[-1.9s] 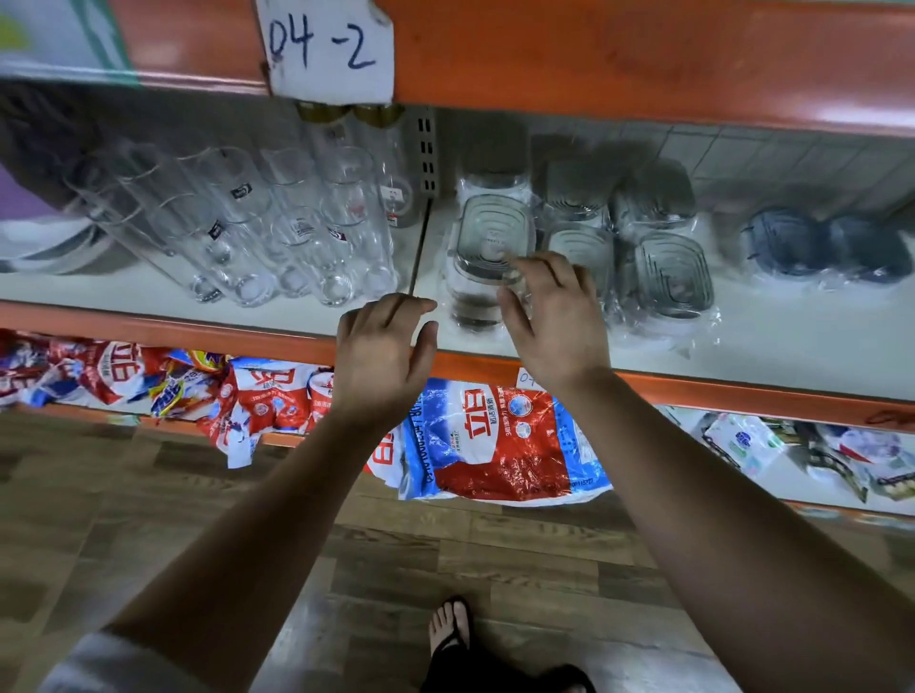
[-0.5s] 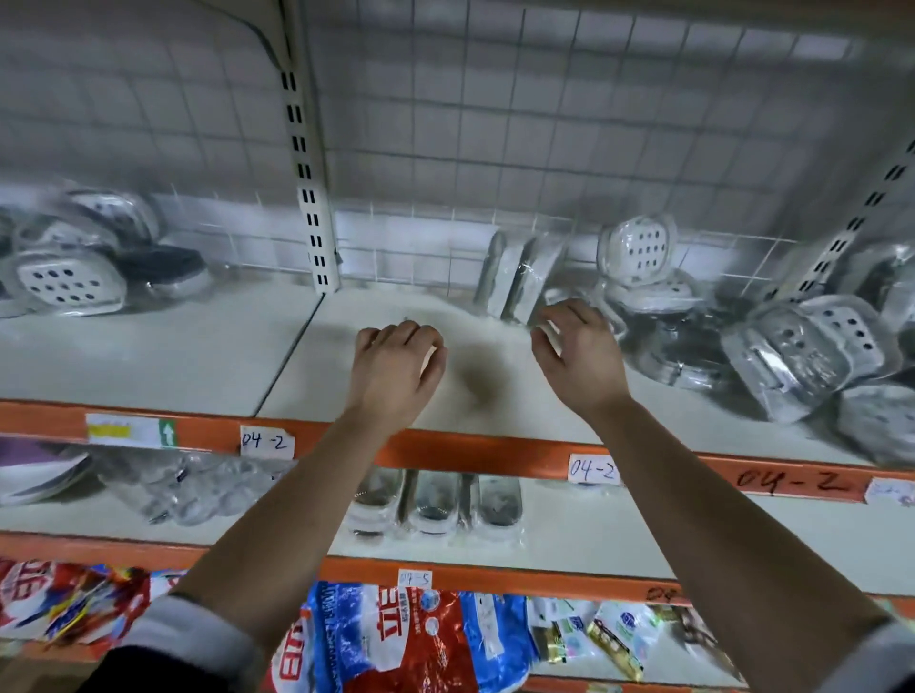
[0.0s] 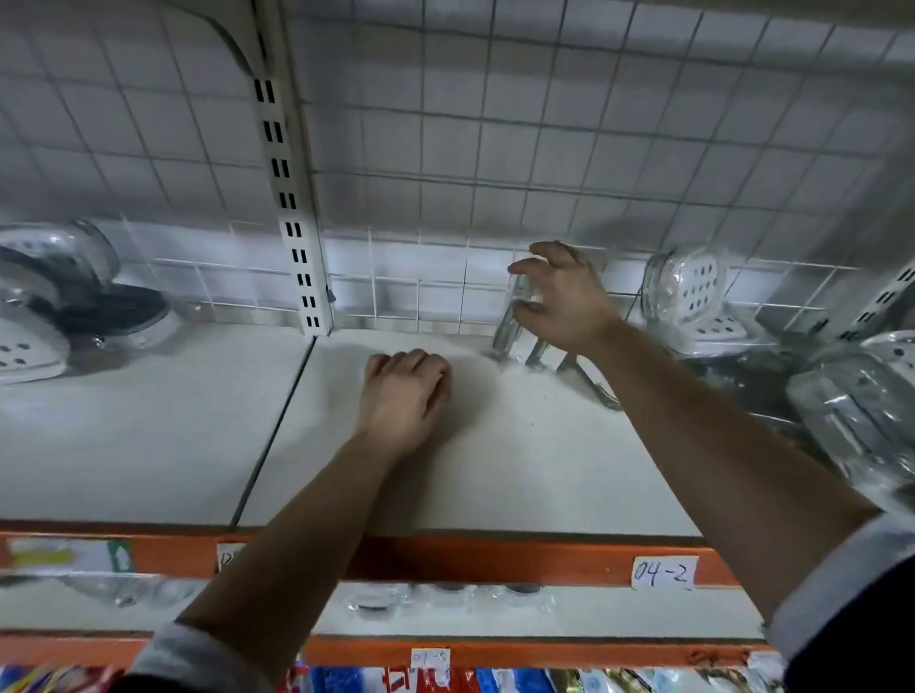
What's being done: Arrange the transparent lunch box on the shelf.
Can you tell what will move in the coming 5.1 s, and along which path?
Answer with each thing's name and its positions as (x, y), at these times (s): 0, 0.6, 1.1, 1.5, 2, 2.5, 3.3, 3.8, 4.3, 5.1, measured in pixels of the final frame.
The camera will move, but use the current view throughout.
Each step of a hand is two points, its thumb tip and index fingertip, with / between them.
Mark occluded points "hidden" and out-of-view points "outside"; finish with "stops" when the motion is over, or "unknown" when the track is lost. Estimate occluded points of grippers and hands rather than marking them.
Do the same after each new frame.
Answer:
wrapped transparent lunch box: (515, 317) (482, 364) (578, 423) (585, 422) (588, 422) (581, 430) (667, 541) outside (582, 660) (530, 579)
wrapped transparent lunch box: (548, 340) (548, 340) (548, 340) (573, 316) (563, 314) (486, 370) (529, 506) outside (486, 692) (462, 481)
left hand: (436, 378)/(437, 380) (420, 360)/(422, 363) (503, 339)/(500, 336) (583, 293)/(538, 285) (557, 301)/(550, 306) (450, 381)/(477, 360) (538, 530)/(508, 467) outside outside/(468, 672) (480, 492)/(449, 465)
right hand: (518, 310)/(515, 273) (479, 365)/(504, 349) (572, 454)/(594, 421) (578, 446)/(604, 429) (580, 449)/(609, 429) (581, 448)/(602, 420) (654, 542)/(660, 488) outside (571, 679)/(586, 644) (523, 598)/(542, 577)

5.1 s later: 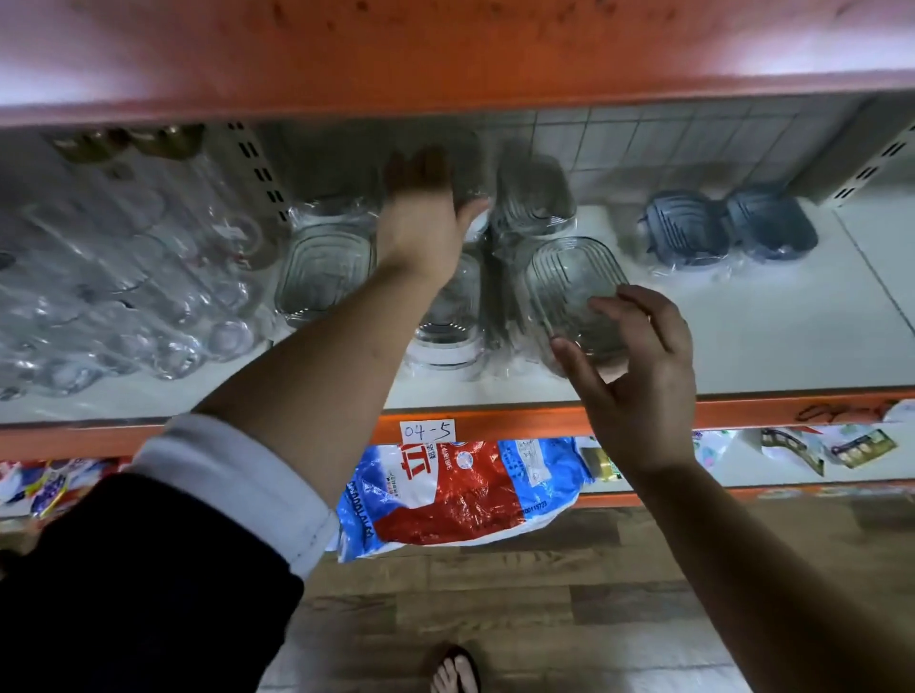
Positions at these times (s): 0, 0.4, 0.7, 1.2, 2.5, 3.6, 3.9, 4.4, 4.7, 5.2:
wrapped transparent lunch box: (575, 302) (566, 305) (457, 294) (455, 301) stops
left hand: (484, 197)/(430, 166) (444, 249)/(426, 223) (378, 333)/(371, 299) (369, 388)/(364, 354) unknown
right hand: (562, 338)/(593, 310) (552, 350)/(581, 307) (452, 310)/(487, 279) (448, 350)/(461, 304) unknown

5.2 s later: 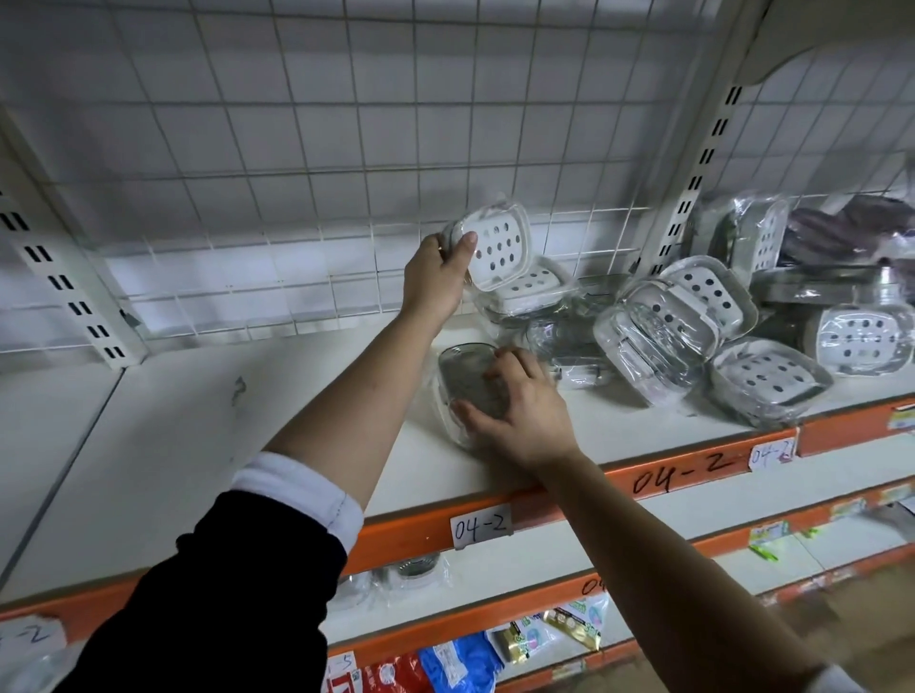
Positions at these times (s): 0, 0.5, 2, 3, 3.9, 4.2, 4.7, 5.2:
wrapped transparent lunch box: (472, 389) (475, 391) (579, 692) (409, 496) (402, 477) stops
wrapped transparent lunch box: (489, 246) (383, 288) outside (319, 553) (375, 542) (408, 535) stops
left hand: (471, 235)/(459, 249) (377, 297)/(357, 272) outside (339, 582)/(315, 559) (392, 576)/(370, 552) (435, 550)/(409, 527) (427, 606)/(412, 579) (486, 688)/(461, 647)
right hand: (457, 403)/(489, 376) (457, 401)/(473, 372) outside/(584, 654) (399, 506)/(421, 485) (438, 494)/(436, 478) (482, 526)/(479, 514) (500, 588)/(496, 569) (563, 614)/(564, 598)

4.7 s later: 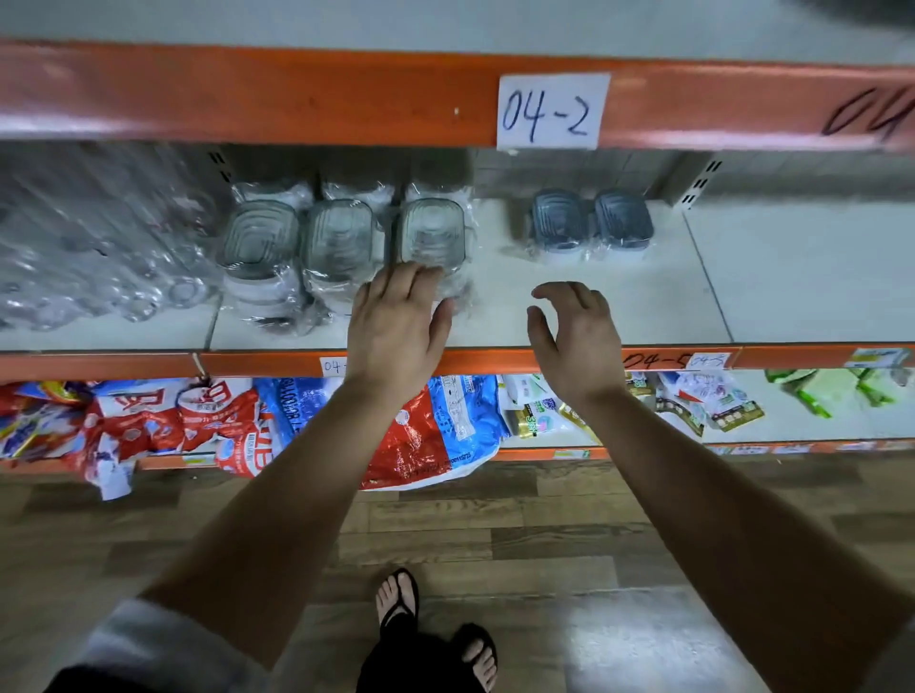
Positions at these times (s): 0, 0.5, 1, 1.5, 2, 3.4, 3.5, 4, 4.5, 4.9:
wrapped transparent lunch box: outside outside outside outside outside outside outside (788, 329) (646, 332) (622, 307)
wrapped transparent lunch box: outside outside outside outside outside (716, 5) (773, 44) (650, 324) (531, 313) (512, 260)
left hand: (444, 301)/(431, 278) (515, 283)/(483, 257) outside outside outside (802, 90)/outside (889, 146)/(746, 27) (686, 385)/(622, 328) (561, 330)/(538, 301) (542, 284)/(515, 265)
right hand: (537, 310)/(536, 293) (668, 236)/(671, 225) outside outside outside outside outside (786, 344)/(783, 313) (640, 336)/(643, 333) (614, 320)/(622, 309)

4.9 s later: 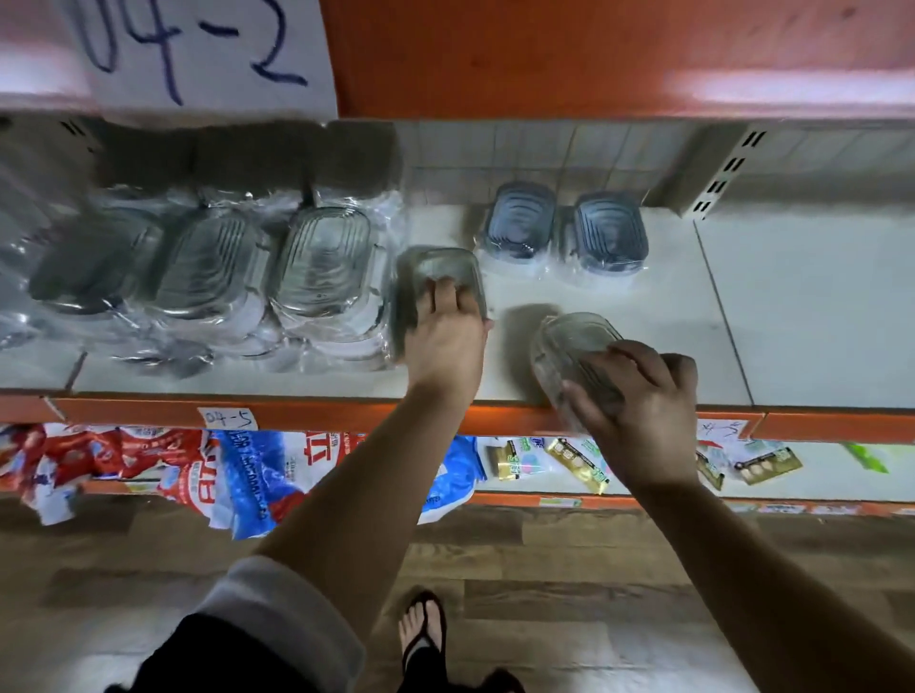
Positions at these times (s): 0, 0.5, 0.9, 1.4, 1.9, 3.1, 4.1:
wrapped transparent lunch box: (579, 363) (577, 350) (575, 343) (571, 347) (460, 328) (439, 313) (439, 313)
wrapped transparent lunch box: (446, 289) (462, 266) (458, 230) (451, 225) stops
left hand: (488, 319)/(457, 293) (489, 306)/(471, 270) (482, 264)/(464, 235) (478, 294)/(465, 246) (401, 415)/(399, 394) (492, 532)/(485, 447) outside
right hand: (573, 377)/(590, 359) (568, 366)/(588, 350) (564, 365)/(584, 346) (563, 381)/(579, 348) (452, 356)/(474, 326) (709, 411)/(678, 376) unknown

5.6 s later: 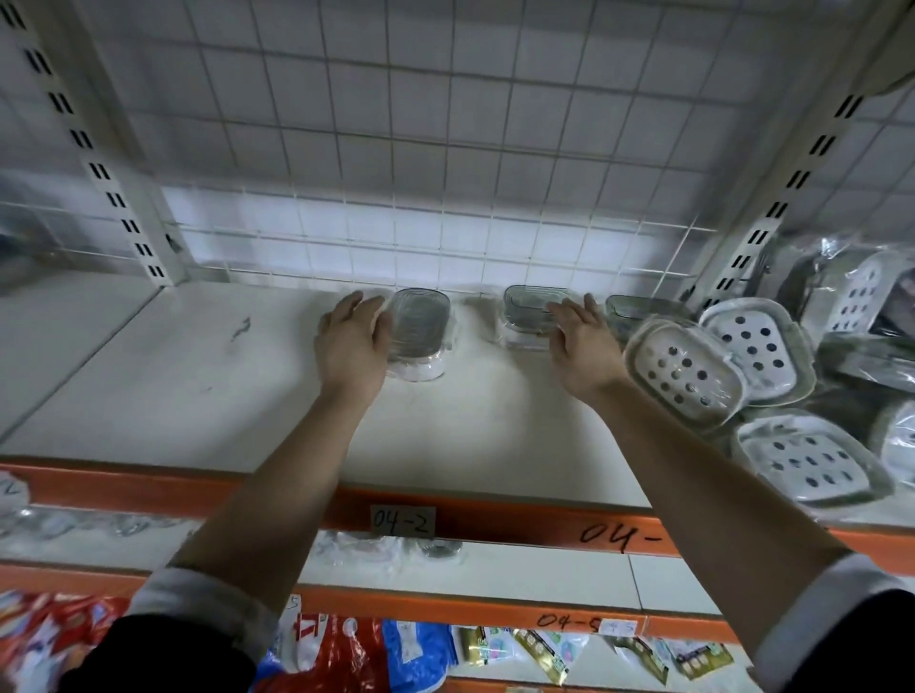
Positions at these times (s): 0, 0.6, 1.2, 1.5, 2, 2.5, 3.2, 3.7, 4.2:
wrapped transparent lunch box: (417, 329) (426, 340) (437, 465) (451, 612) (442, 670) (448, 555) (451, 456) (450, 453) (447, 480)
wrapped transparent lunch box: (539, 316) (526, 355) (590, 483) (619, 598) (574, 660) (539, 604) (514, 587) (516, 588) (464, 530)
left hand: (382, 316)/(382, 306) (448, 373)/(427, 338) (463, 520)/(435, 462) outside/(443, 596) outside/(430, 656) (471, 587)/(443, 550) (477, 473)/(458, 449) (473, 489)/(457, 458) (414, 525)/(407, 500)
right hand: (559, 335)/(553, 307) (539, 375)/(544, 359) (599, 521)/(610, 473) outside/(650, 613) outside/(594, 673) (529, 635)/(550, 608) (509, 611)/(524, 587) (513, 617)/(526, 589) (457, 557)/(476, 536)

